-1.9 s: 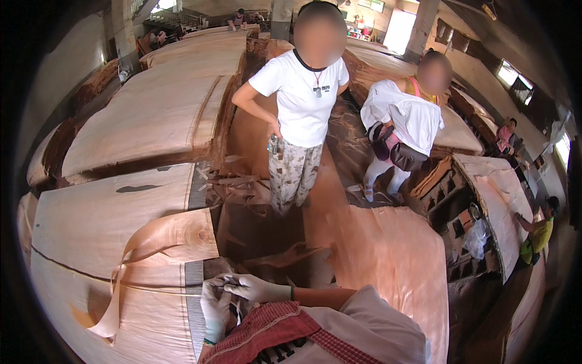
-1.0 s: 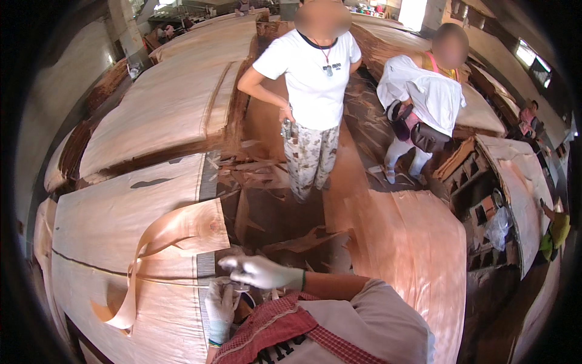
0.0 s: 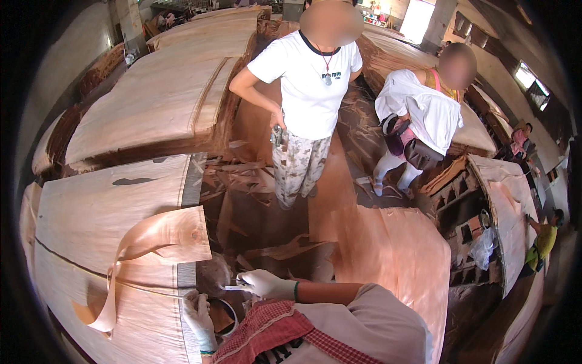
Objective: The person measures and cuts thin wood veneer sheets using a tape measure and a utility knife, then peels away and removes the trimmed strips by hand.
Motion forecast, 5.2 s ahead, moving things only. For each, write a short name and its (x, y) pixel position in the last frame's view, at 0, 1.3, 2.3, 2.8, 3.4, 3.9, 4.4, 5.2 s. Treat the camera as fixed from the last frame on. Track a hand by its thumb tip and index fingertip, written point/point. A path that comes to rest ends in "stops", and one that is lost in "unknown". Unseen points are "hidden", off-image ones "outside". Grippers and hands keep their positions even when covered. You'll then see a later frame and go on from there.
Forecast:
white perforated paper tape: (235, 288) (251, 251) (248, 271) (250, 273) (256, 281) (268, 286) (324, 243) (380, 193)
left hand: (202, 297)/(198, 293) (204, 286)/(205, 284) (201, 300)/(202, 297) (187, 309)/(185, 308) (103, 325)/(103, 327) (64, 267)/(64, 264) (87, 288)/(91, 288) (107, 311)/(106, 310)
right hand: (239, 288)/(242, 283) (258, 253)/(258, 250) (255, 274)/(255, 267) (247, 275)/(257, 273) (258, 281)/(264, 276) (267, 288)/(278, 285) (392, 152)/(391, 156) (388, 108)/(387, 113)

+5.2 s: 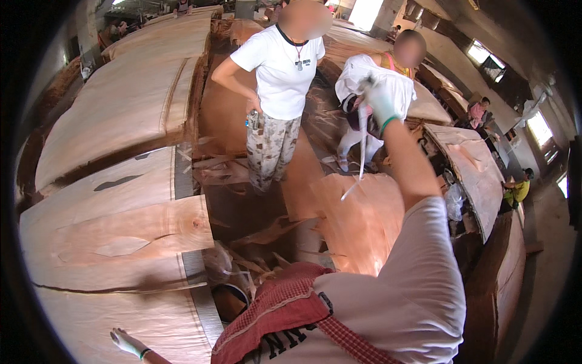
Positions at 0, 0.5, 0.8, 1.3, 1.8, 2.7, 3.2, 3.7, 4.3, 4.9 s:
white perforated paper tape: (363, 146) (287, 174) (263, 201) (233, 215) (290, 190) (326, 117) (276, 208) (243, 253) (240, 267) (241, 263)
small dark utility knife: hidden hidden hidden (245, 214) hidden hidden (286, 209) (256, 250) (253, 261) (255, 260)
left hand: (114, 330)/(112, 330) (122, 310)/(118, 308) (148, 291)/(143, 287) (183, 285)/(176, 278) (175, 292)/(167, 285) (190, 260)/(183, 253) (228, 241)/(224, 233) (238, 255)/(239, 254) (228, 262)/(228, 264) (244, 263)/(245, 262)
right hand: (363, 80)/(361, 85) (289, 175)/(290, 179) (264, 201)/(266, 204) (236, 219)/(237, 221) (317, 112)/(319, 116) (326, 83)/(328, 89) (279, 207)/(279, 210) (251, 255)/(251, 251) (249, 267)/(251, 265) (250, 265)/(251, 260)

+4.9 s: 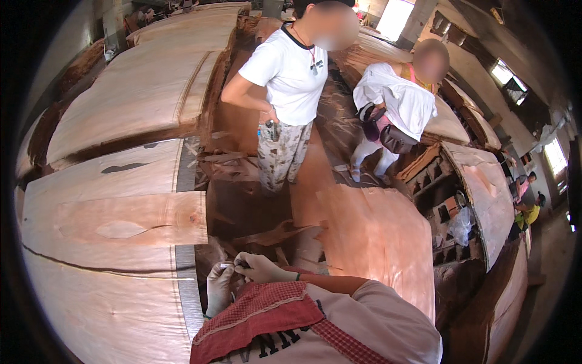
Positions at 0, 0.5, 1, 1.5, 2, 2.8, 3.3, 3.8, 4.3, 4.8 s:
white perforated paper tape: (227, 266) (237, 271) (260, 245) (265, 230) (262, 230) (262, 231) (245, 243) (257, 257) (256, 252) (244, 253)
small dark utility knife: (243, 264) (243, 268) (273, 243) (277, 231) (273, 231) (273, 232) hidden hidden hidden hidden
left hand: (231, 266)/(232, 266) (232, 271)/(226, 268) (180, 265)/(179, 266) (193, 256)/(196, 258) (189, 261)/(193, 260) (190, 259)/(196, 261) (193, 271)/(197, 269) (214, 270)/(220, 271) (211, 266)/(218, 265) (208, 274)/(215, 273)
right hand: (237, 269)/(239, 264) (239, 273)/(240, 267) (268, 249)/(272, 246) (271, 234)/(273, 233) (268, 234)/(271, 233) (268, 236)/(270, 234) (254, 246)/(254, 243) (265, 259)/(267, 258) (262, 254)/(265, 251) (252, 256)/(254, 255)

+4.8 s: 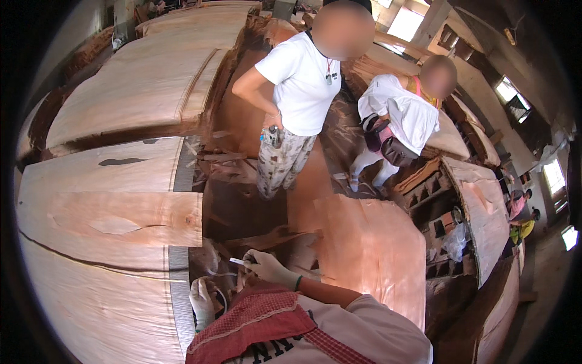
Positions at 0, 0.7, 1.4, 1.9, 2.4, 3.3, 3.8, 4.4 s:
white perforated paper tape: (237, 261) (228, 280) (228, 284) (211, 293) (244, 286) (159, 251) (170, 258) (257, 272)
small dark utility knife: hidden hidden hidden (225, 289) (264, 287) (309, 261) (307, 273) (306, 253)
left hand: (200, 280)/(207, 279) (207, 304)/(210, 302) (210, 308)/(209, 306) (210, 309)/(208, 288) (241, 287)/(243, 287) unknown
right hand: (246, 265)/(247, 264) (234, 279)/(236, 280) (232, 284)/(233, 283) (216, 292)/(220, 292) (256, 289)/(256, 281) (302, 265)/(298, 261) (302, 274)/(301, 270) (292, 261)/(287, 248)

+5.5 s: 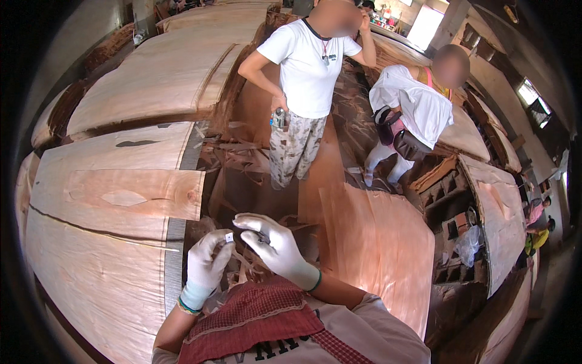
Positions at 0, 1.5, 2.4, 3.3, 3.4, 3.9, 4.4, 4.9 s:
white perforated paper tape: (229, 238) (233, 233) (310, 227) (330, 200) (328, 197) (288, 195) (287, 202) (297, 185)
small dark utility knife: (261, 237) (249, 234) (348, 220) (343, 209) (341, 208) (308, 208) (305, 208) (294, 208)
left hand: (230, 245)/(229, 236) (199, 232)/(197, 224) (326, 132)/(322, 113) (301, 208)/(300, 188) (298, 207)/(296, 187) (278, 232)/(276, 216) (273, 249)/(268, 238) (243, 294)/(237, 286)
right hand: (245, 236)/(242, 222) (238, 235)/(239, 234) (344, 210)/(342, 211) (332, 203)/(329, 201) (329, 202)/(326, 201) (297, 206)/(293, 200) (292, 204)/(291, 203) (308, 131)/(309, 130)

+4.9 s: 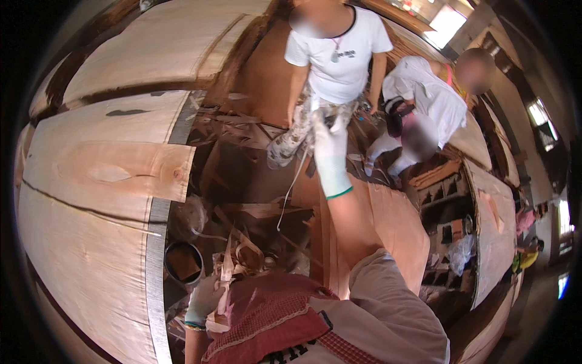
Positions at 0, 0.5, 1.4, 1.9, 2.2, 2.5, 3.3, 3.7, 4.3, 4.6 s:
white perforated paper tape: (296, 177) (264, 194) outside outside outside outside outside outside (91, 334) (94, 333)
small dark utility knife: (290, 205) (280, 202) (184, 354) outside outside outside outside outside (102, 347) (104, 343)
left hand: (225, 288)/(219, 278) (232, 298)/(226, 285) outside outside outside outside outside outside (83, 324)/(81, 322) (85, 321)/(80, 314)
right hand: (316, 115)/(317, 114) (267, 202)/(267, 203) outside outside outside outside outside outside (99, 347)/(102, 346) (100, 342)/(103, 342)

